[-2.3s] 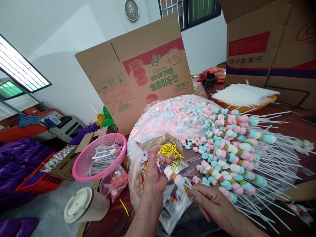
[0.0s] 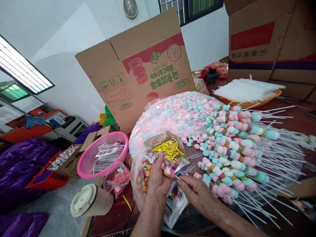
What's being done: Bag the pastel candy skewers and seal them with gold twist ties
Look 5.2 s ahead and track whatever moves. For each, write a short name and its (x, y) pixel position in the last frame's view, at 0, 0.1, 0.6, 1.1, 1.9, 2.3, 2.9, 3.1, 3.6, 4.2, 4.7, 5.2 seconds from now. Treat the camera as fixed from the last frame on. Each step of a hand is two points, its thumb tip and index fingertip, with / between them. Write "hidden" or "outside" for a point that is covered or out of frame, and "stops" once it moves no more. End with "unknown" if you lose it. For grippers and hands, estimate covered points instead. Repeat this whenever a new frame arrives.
pastel candy skewer: (161, 167) (157, 165) (168, 173) (168, 182) (170, 190) (150, 189) (167, 193) (164, 199) (163, 199) (157, 179) (199, 160) hidden
clear printed candy bag: (156, 163) (155, 163) (167, 173) (168, 182) (170, 190) (150, 189) (167, 193) (164, 199) (163, 199) (157, 179) (199, 160) hidden
gold twist tie: hidden hidden hidden hidden hidden hidden (167, 173) (166, 174) (164, 175) (164, 179) hidden hidden
left hand: (160, 152)/(162, 156) (160, 152)/(162, 159) (159, 183)/(155, 169) (172, 184)/(171, 184) (167, 191)/(170, 190) (152, 175)/(154, 177) (166, 176)/(170, 185) (164, 178)/(167, 183) (162, 176)/(160, 176) (163, 179)/(174, 183) (190, 178)/(192, 185) (175, 178)/(176, 185)
right hand: (179, 181)/(185, 195) (179, 182)/(181, 195) (184, 176)/(190, 189) (171, 174)/(174, 179) (175, 179)/(179, 191) (171, 157)/(173, 161) (168, 176)/(160, 164) (168, 178)/(166, 172) (167, 176)/(170, 184) (164, 184)/(167, 189) (210, 177)/(205, 170) (230, 185)/(224, 182)

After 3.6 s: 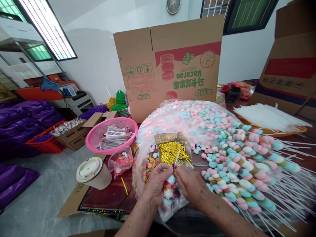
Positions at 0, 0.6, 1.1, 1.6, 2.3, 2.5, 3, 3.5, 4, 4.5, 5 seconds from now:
pastel candy skewer: (169, 190) (168, 170) (218, 165) hidden hidden hidden hidden hidden hidden hidden hidden
clear printed candy bag: (169, 190) (168, 170) (218, 165) hidden hidden hidden hidden hidden hidden hidden hidden
pastel candy skewer: hidden hidden hidden hidden hidden hidden hidden hidden (253, 173) (216, 179) (200, 173)
clear printed candy bag: hidden hidden hidden (179, 180) (179, 164) (180, 165) (185, 164) (182, 164) (184, 166) (182, 170) (183, 160)
left hand: (174, 169)/(169, 169) (175, 172)/(184, 180) (202, 179)/(201, 186) (179, 176)/(178, 182) (179, 163)/(175, 169) (178, 164)/(178, 165) (181, 164)/(179, 169) (177, 166)/(180, 165) (178, 167)/(183, 166) (179, 167)/(181, 170) (177, 148)/(178, 145)
right hand: (177, 171)/(177, 179) (174, 177)/(176, 182) (228, 183)/(221, 175) (245, 197)/(237, 193) (182, 162)/(180, 157) (182, 161)/(184, 164) (204, 156)/(210, 167) (254, 197)/(255, 201) (280, 188)/(264, 178) (260, 197)/(238, 188) (225, 192)/(219, 197)

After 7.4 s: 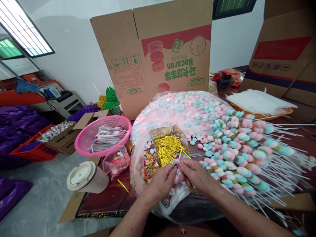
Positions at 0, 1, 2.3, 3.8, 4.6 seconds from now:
pastel candy skewer: (176, 180) (174, 188) (164, 174) (173, 191) (172, 165)
clear printed candy bag: (176, 180) (174, 188) (164, 174) (173, 191) (173, 166)
gold twist tie: hidden hidden (175, 156) (178, 169) hidden
left hand: (178, 170)/(178, 179) (173, 189)/(174, 188) (165, 158)/(162, 157) (177, 171)/(175, 173) (152, 154)/(165, 154)
right hand: (176, 163)/(179, 174) (180, 190)/(184, 198) (178, 157)/(180, 163) (177, 170)/(179, 178) (177, 172)/(177, 179)

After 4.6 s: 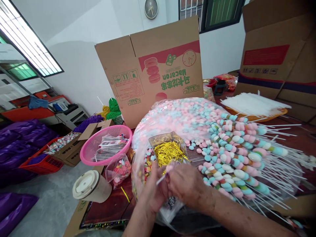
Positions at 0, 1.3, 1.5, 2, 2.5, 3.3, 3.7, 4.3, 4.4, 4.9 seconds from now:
pastel candy skewer: hidden hidden hidden hidden hidden (237, 161) (213, 165) (193, 172) (181, 175) (168, 163)
clear printed candy bag: hidden (175, 176) (175, 164) (183, 172) (202, 187) (182, 166) (181, 168) (176, 159) (173, 170) (167, 162)
left hand: (150, 160)/(163, 160) (172, 176)/(171, 171) (171, 171)/(170, 172) (185, 176)/(182, 181) (195, 187)/(194, 194) (176, 171)/(180, 174) (176, 170)/(180, 172) unknown
right hand: (173, 176)/(174, 183) (243, 187)/(237, 180) (194, 163)/(189, 155) (185, 173)/(186, 175) (204, 175)/(217, 191) (266, 173)/(261, 175) (251, 176)/(235, 169) (210, 185)/(207, 193) (197, 187)/(198, 200) (186, 180)/(188, 193)

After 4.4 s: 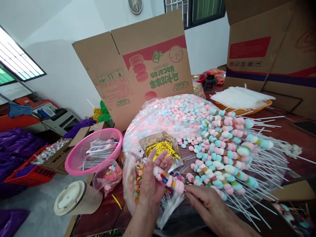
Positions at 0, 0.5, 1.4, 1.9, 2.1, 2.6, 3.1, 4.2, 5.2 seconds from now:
pastel candy skewer: (169, 180) (156, 168) (167, 181) (163, 190) (162, 191) (166, 196) (143, 187) (154, 199) (155, 216)
clear printed candy bag: (161, 175) (155, 167) (167, 181) (163, 190) (162, 191) (166, 196) (143, 187) (154, 199) (155, 216)
gold twist tie: hidden hidden hidden hidden hidden hidden hidden (153, 179) (157, 186)
left hand: (150, 157)/(159, 152) (166, 167)/(174, 177) (169, 185)/(168, 179) (173, 198)/(173, 194) (168, 192)/(168, 202) (168, 209)/(169, 213) (147, 182)/(151, 187) (151, 179)/(155, 190) (156, 191)/(161, 198)
right hand: (186, 192)/(188, 205) (175, 185)/(177, 198) (175, 177)/(166, 165) (167, 185)/(169, 190) (168, 167)/(167, 167) (175, 205)/(172, 208) (163, 168)/(162, 172) (154, 181)/(157, 185) (156, 191)/(160, 191)

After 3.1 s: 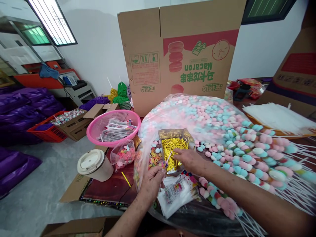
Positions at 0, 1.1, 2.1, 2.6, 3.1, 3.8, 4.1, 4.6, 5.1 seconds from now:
pastel candy skewer: (160, 172) (173, 187) (179, 203) (172, 195) (167, 198) (172, 185) (175, 191) (176, 190) (177, 204)
clear printed candy bag: (160, 172) (173, 187) (179, 203) (172, 195) (167, 198) (172, 185) (175, 191) (176, 190) (177, 204)
gold twist tie: hidden (174, 168) (184, 176) (181, 173) (179, 173) (176, 173) (179, 174) (181, 174) (183, 179)
left hand: (165, 169)/(166, 175) (173, 168)/(174, 179) (187, 180)/(187, 189) (183, 172)/(180, 174) (185, 182)/(184, 187) (175, 171)/(175, 176) (178, 175)/(179, 179) (180, 175)/(179, 187) (185, 180)/(184, 183)
right hand: (180, 161)/(178, 165) (175, 171)/(177, 175) (183, 180)/(183, 182) (204, 171)/(195, 157) (184, 182)/(179, 180) (189, 175)/(181, 160) (180, 174)/(181, 182) (178, 178)/(182, 182) (181, 180)/(187, 187)

